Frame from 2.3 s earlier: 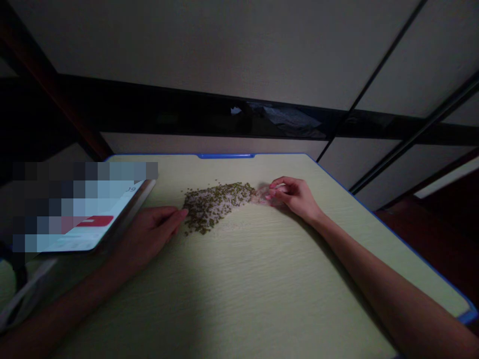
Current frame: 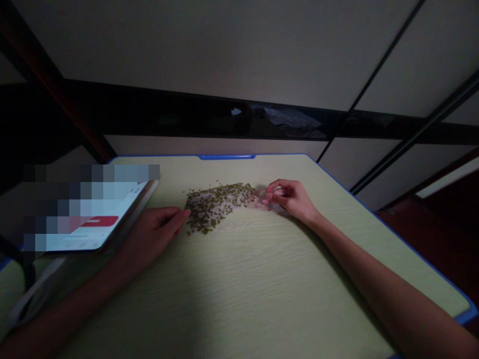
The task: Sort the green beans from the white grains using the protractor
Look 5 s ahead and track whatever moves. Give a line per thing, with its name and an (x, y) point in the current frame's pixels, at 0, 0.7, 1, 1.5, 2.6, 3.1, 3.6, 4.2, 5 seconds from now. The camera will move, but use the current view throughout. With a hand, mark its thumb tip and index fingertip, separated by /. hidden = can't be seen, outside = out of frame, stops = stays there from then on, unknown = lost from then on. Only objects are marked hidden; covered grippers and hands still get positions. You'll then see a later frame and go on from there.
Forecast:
clear pink plastic protractor: (260, 199) (261, 200) (258, 200) (259, 199) (256, 201) (254, 202) (251, 204) stops
right hand: (265, 197)/(268, 194) (265, 197)/(267, 195) (263, 197)/(265, 195) (264, 195)/(266, 193) (260, 197)/(262, 195) (260, 199)/(260, 196) (255, 202)/(257, 199) stops

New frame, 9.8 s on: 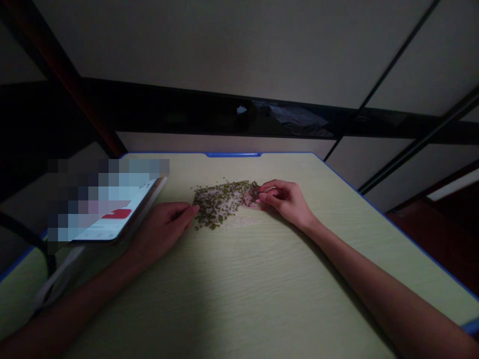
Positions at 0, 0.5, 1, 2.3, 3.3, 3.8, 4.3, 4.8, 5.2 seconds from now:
clear pink plastic protractor: (254, 199) (253, 200) (252, 200) (250, 204) (246, 208) (241, 210) (236, 213) (230, 221) (231, 243)
small batch of white grains: hidden hidden hidden hidden hidden (236, 229) (236, 229) (235, 234) (238, 255)
right hand: (259, 196)/(258, 193) (258, 198)/(258, 194) (258, 198)/(256, 194) (254, 201)/(253, 197) (250, 205)/(248, 201) (244, 207)/(242, 202) (240, 209)/(238, 205) (231, 216)/(227, 213) (230, 238)/(226, 231)

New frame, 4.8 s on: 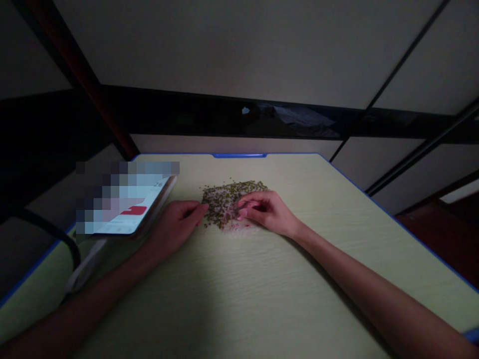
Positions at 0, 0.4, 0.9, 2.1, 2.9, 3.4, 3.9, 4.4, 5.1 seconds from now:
clear pink plastic protractor: (238, 218) (239, 240) (240, 219) (221, 221) (213, 224) (227, 252) (260, 265) (221, 252) (280, 282)
small batch of white grains: (242, 231) (246, 251) (247, 253) (247, 253) (247, 253) (244, 257) (265, 278) (263, 280) (267, 290)
right hand: (239, 213)/(235, 211) (238, 234)/(234, 227) (241, 217)/(241, 212) (227, 219)/(228, 216) (216, 222)/(216, 217) (228, 247)/(225, 244) (259, 260)/(255, 256) (225, 252)/(219, 250) (290, 282)/(300, 311)

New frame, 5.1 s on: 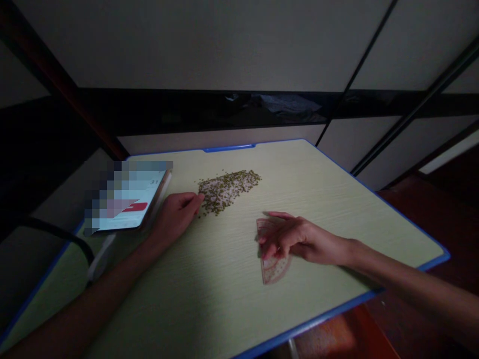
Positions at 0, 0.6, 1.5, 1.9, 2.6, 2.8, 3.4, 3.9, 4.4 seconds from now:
clear pink plastic protractor: (272, 251) (285, 234) (296, 243) (325, 274) (337, 281) (340, 280) (318, 222) (318, 257) (333, 281)
small batch of white grains: (262, 258) (295, 259) (294, 263) (320, 285) (331, 296) (332, 295) (334, 289) (334, 289) (341, 304)
right hand: (281, 250)/(289, 269) (295, 231)/(295, 249) (315, 257)/(291, 257) (351, 295)/(321, 297) (373, 305)/(348, 315) (375, 304)/(348, 315) (333, 225)/(325, 215) (319, 251)/(308, 243) (330, 273)/(318, 264)

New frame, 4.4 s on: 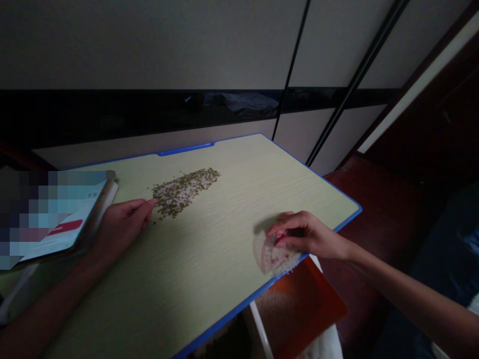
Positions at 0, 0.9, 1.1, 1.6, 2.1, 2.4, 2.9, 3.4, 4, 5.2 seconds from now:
clear pink plastic protractor: (278, 253) (286, 255) (283, 248) (279, 251) (285, 251) (287, 215) (241, 165) (233, 166) (229, 170) (225, 170)
small batch of white grains: (284, 270) (282, 285) (279, 303) (279, 303) (279, 303) (279, 303) hidden hidden hidden hidden
right hand: (276, 247)/(267, 242) (287, 250)/(276, 245) (286, 243)/(275, 235) (282, 245)/(271, 240) (288, 246)/(277, 240) (290, 214)/(283, 204) (242, 159)/(243, 154) (232, 165)/(233, 157) (229, 170)/(227, 164) (226, 171)/(225, 165)

